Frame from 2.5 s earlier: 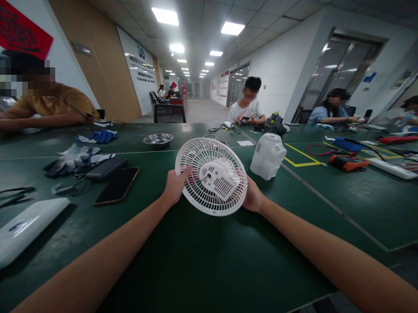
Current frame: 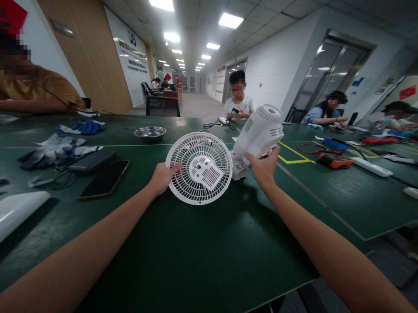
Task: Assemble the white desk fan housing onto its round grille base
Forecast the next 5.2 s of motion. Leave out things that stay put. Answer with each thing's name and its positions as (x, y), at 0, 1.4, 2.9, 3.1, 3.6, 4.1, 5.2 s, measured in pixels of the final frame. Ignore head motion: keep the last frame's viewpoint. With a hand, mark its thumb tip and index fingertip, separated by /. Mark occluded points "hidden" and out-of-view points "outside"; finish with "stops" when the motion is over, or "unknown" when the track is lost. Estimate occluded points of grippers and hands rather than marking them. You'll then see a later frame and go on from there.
large white fan housing shell: (259, 133) (240, 146) (256, 148) (257, 148) (261, 147) (265, 142) (259, 153)
right hand: (246, 154)/(266, 142) (233, 167)/(252, 150) (257, 153)/(274, 139) (258, 152)/(274, 139) (263, 149)/(279, 138) (263, 150)/(287, 134) (259, 155)/(280, 142)

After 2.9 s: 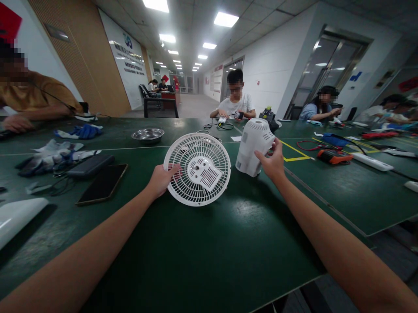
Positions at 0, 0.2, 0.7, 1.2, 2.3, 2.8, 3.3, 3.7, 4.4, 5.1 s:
large white fan housing shell: (254, 147) (255, 147) (259, 145) (263, 140) (258, 152) (263, 145) stops
right hand: (255, 152)/(272, 137) (257, 150)/(273, 136) (262, 148)/(278, 136) (261, 148)/(285, 131) (258, 154)/(278, 140) (255, 161)/(271, 152) (257, 165)/(274, 154) (256, 167)/(273, 154) (263, 151)/(274, 143) (231, 174)/(234, 152)

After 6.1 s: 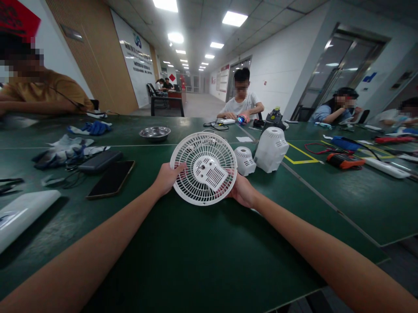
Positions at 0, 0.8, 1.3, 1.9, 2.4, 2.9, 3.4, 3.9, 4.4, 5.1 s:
round white fan grille with motor: (204, 168) (208, 170) (204, 170) (199, 193) (201, 193) (199, 190) (201, 197) (202, 197) (201, 190) (203, 194)
small white vented motor housing: (244, 161) (244, 161) (244, 161) (244, 161) (244, 161) (244, 161) (244, 161) (244, 161) (243, 163) (234, 152)
left hand: (186, 164)/(186, 166) (184, 163)/(187, 171) (161, 154)/(183, 169) (179, 166)/(182, 169) (178, 169)/(181, 173) (178, 169)/(180, 171) (177, 170)/(179, 174) unknown

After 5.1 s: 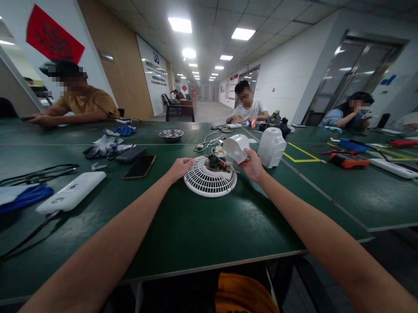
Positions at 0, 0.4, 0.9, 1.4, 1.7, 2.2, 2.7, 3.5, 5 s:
round white fan grille with motor: (210, 176) (210, 177) (210, 178) (208, 181) (208, 181) (208, 181) (208, 181) (207, 183) (212, 178)
small white vented motor housing: (237, 148) (218, 155) (219, 156) (218, 158) stops
left hand: (195, 160)/(196, 161) (195, 161)/(196, 161) (195, 161)/(195, 163) (197, 159)/(199, 152) (211, 171)/(210, 157) (211, 172)/(208, 163) (210, 171)/(208, 162) (210, 175)/(208, 161) (215, 176)/(212, 147)
right hand: (244, 149)/(245, 147) (223, 168)/(229, 147) (224, 170)/(228, 147) (224, 171)/(227, 150) (225, 171)/(227, 150) (222, 169)/(223, 152) (223, 168)/(223, 152) (220, 174)/(222, 152) (228, 174)/(223, 148)

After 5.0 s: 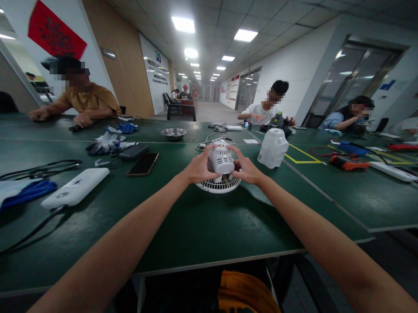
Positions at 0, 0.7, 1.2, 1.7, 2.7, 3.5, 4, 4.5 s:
round white fan grille with motor: (217, 177) (218, 176) (218, 176) (220, 178) (221, 173) (218, 159) stops
small white vented motor housing: (221, 160) (221, 160) (220, 161) (225, 162) (230, 157) hidden hidden (252, 149)
left hand: (219, 175)/(217, 147) (217, 177)/(218, 146) (218, 180)/(217, 147) (226, 180)/(223, 147) (201, 159)/(196, 170) (202, 153)/(201, 154) (204, 155)/(201, 157) (204, 156)/(201, 157)
right hand: (232, 173)/(227, 147) (232, 175)/(227, 148) (231, 173)/(226, 149) (225, 162)/(227, 148) (231, 171)/(237, 148) (235, 157)/(226, 162) (232, 158)/(225, 162) (247, 157)/(258, 146)

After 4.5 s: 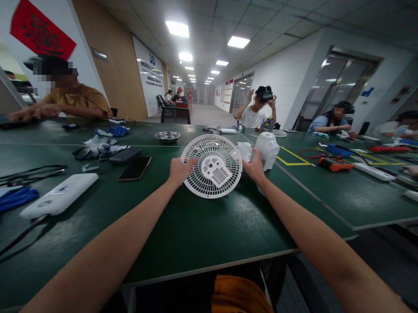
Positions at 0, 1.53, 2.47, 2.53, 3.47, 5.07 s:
small white vented motor housing: (245, 152) (245, 163) (245, 163) (245, 163) (245, 163) hidden
large white fan housing shell: (266, 150) (266, 150) (266, 151) (266, 151) (261, 137) (274, 151)
right hand: (240, 160)/(251, 149) (274, 154)/(285, 157) (281, 150)/(289, 149) (274, 153)/(287, 148) (253, 152)/(266, 147) (276, 149)/(291, 144)

